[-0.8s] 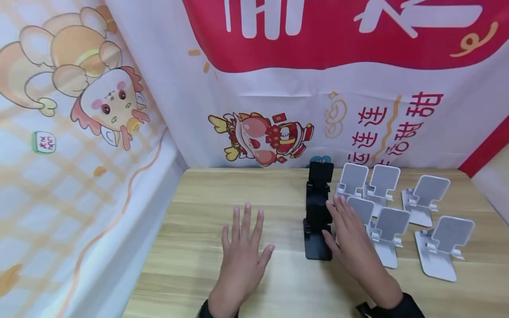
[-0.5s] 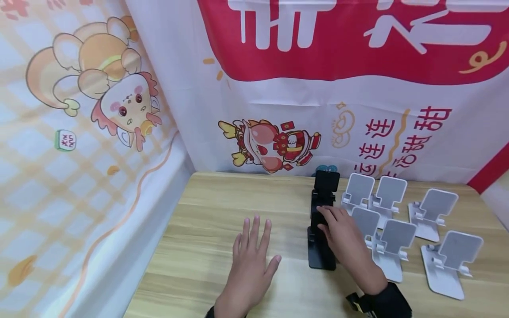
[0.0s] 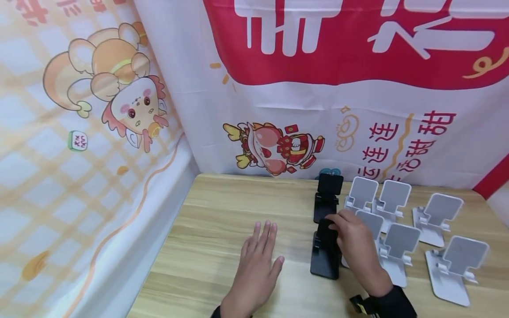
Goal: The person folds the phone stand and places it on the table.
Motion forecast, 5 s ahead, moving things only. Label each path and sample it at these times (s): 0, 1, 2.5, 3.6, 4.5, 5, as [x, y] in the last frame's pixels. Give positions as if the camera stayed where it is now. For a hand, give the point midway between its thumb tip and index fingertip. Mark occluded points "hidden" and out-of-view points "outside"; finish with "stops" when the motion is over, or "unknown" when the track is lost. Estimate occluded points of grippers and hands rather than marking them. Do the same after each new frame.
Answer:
black folding phone stand: [325, 248] [314, 256] [312, 257] [300, 240] stops
left hand: [276, 240] [302, 260] [299, 257] [287, 239] stops
right hand: [328, 222] [312, 225] [317, 232] [296, 266] [305, 238] [306, 238]

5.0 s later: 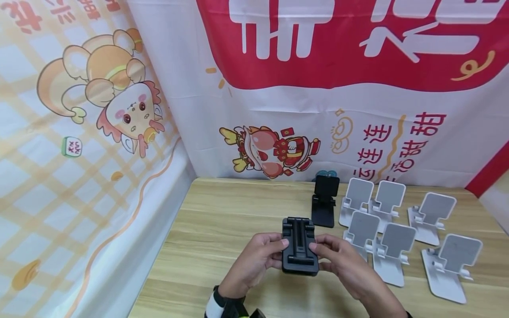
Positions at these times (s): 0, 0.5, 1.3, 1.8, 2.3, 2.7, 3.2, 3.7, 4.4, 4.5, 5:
black folding phone stand: [299, 246] [299, 246] [292, 243] [225, 241] [226, 246] [226, 247] [219, 253] stops
white folding phone stand: [360, 238] [360, 238] [360, 238] [358, 244] [360, 247] [359, 248] [349, 255] [314, 281] [313, 273] [316, 274] [316, 278]
left hand: [287, 239] [284, 236] [285, 249] [219, 247] [218, 254] [218, 256] [253, 244] [304, 273] [301, 267] stops
right hand: [304, 240] [305, 244] [303, 246] [351, 214] [351, 214] [354, 215] [344, 218] [316, 234] [310, 235] stops

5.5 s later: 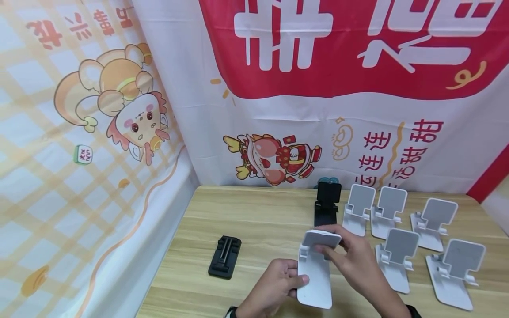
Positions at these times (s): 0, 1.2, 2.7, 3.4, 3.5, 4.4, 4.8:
white folding phone stand: [316, 267] [295, 251] [296, 257] [297, 258] [296, 257] [292, 250] [264, 248]
left hand: [306, 274] [284, 251] [280, 251] [285, 252] [284, 251] [288, 258] [260, 258]
right hand: [312, 238] [293, 271] [301, 246] [302, 249] [302, 249] [297, 253] [332, 235]

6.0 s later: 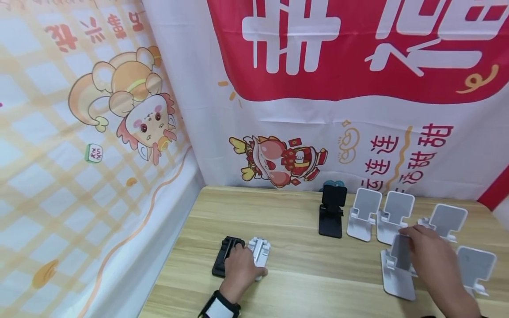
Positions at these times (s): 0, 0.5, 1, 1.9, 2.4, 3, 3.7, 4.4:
white folding phone stand: [399, 265] [386, 258] [326, 270] [320, 273] [318, 268] [319, 270] [313, 272] [294, 253]
left hand: [255, 265] [270, 253] [313, 274] [307, 278] [307, 273] [310, 277] [304, 275] [287, 255]
right hand: [401, 239] [390, 239] [338, 238] [323, 241] [311, 245] [312, 243] [313, 252] [289, 280]

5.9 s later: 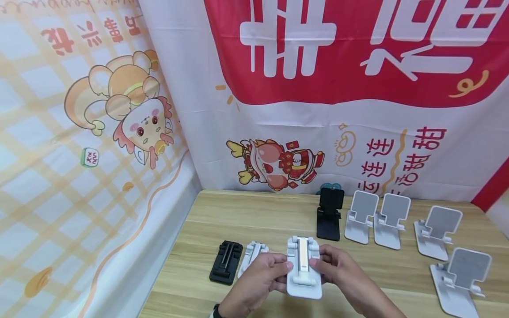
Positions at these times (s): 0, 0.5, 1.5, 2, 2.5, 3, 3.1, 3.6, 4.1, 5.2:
white folding phone stand: [304, 267] [301, 264] [285, 255] [283, 256] [288, 264] [287, 263] [287, 263] [291, 263] [286, 269] [286, 269]
white folding phone stand: [460, 281] [460, 281] [460, 281] [460, 281] [460, 281] [451, 277] [451, 277] [427, 263] [370, 275] [331, 263]
left hand: [292, 263] [295, 263] [279, 264] [277, 269] [281, 278] [281, 277] [282, 277] [288, 261] [323, 274] [316, 273]
right hand: [305, 254] [303, 257] [331, 254] [396, 247] [435, 240] [453, 250] [454, 252] [430, 243] [355, 240] [324, 239]

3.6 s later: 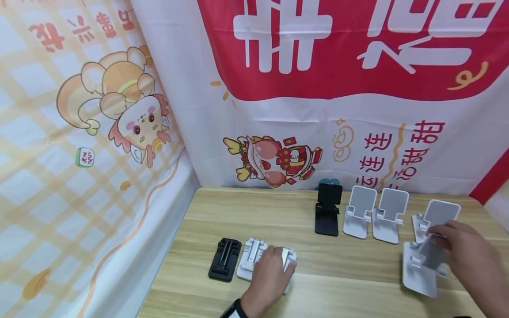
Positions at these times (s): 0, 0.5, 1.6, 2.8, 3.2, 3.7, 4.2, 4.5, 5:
white folding phone stand: [286, 263] [279, 273] stops
white folding phone stand: [424, 264] [363, 281] [325, 265] [315, 266] [309, 263] [303, 250] [309, 257] stops
left hand: [286, 258] [322, 271] [314, 270] [307, 268] [302, 259] [296, 245] [300, 251] [301, 252] [295, 252]
right hand: [428, 238] [352, 237] [322, 236] [322, 238] [313, 254] [302, 268] [315, 234] [315, 239] unknown

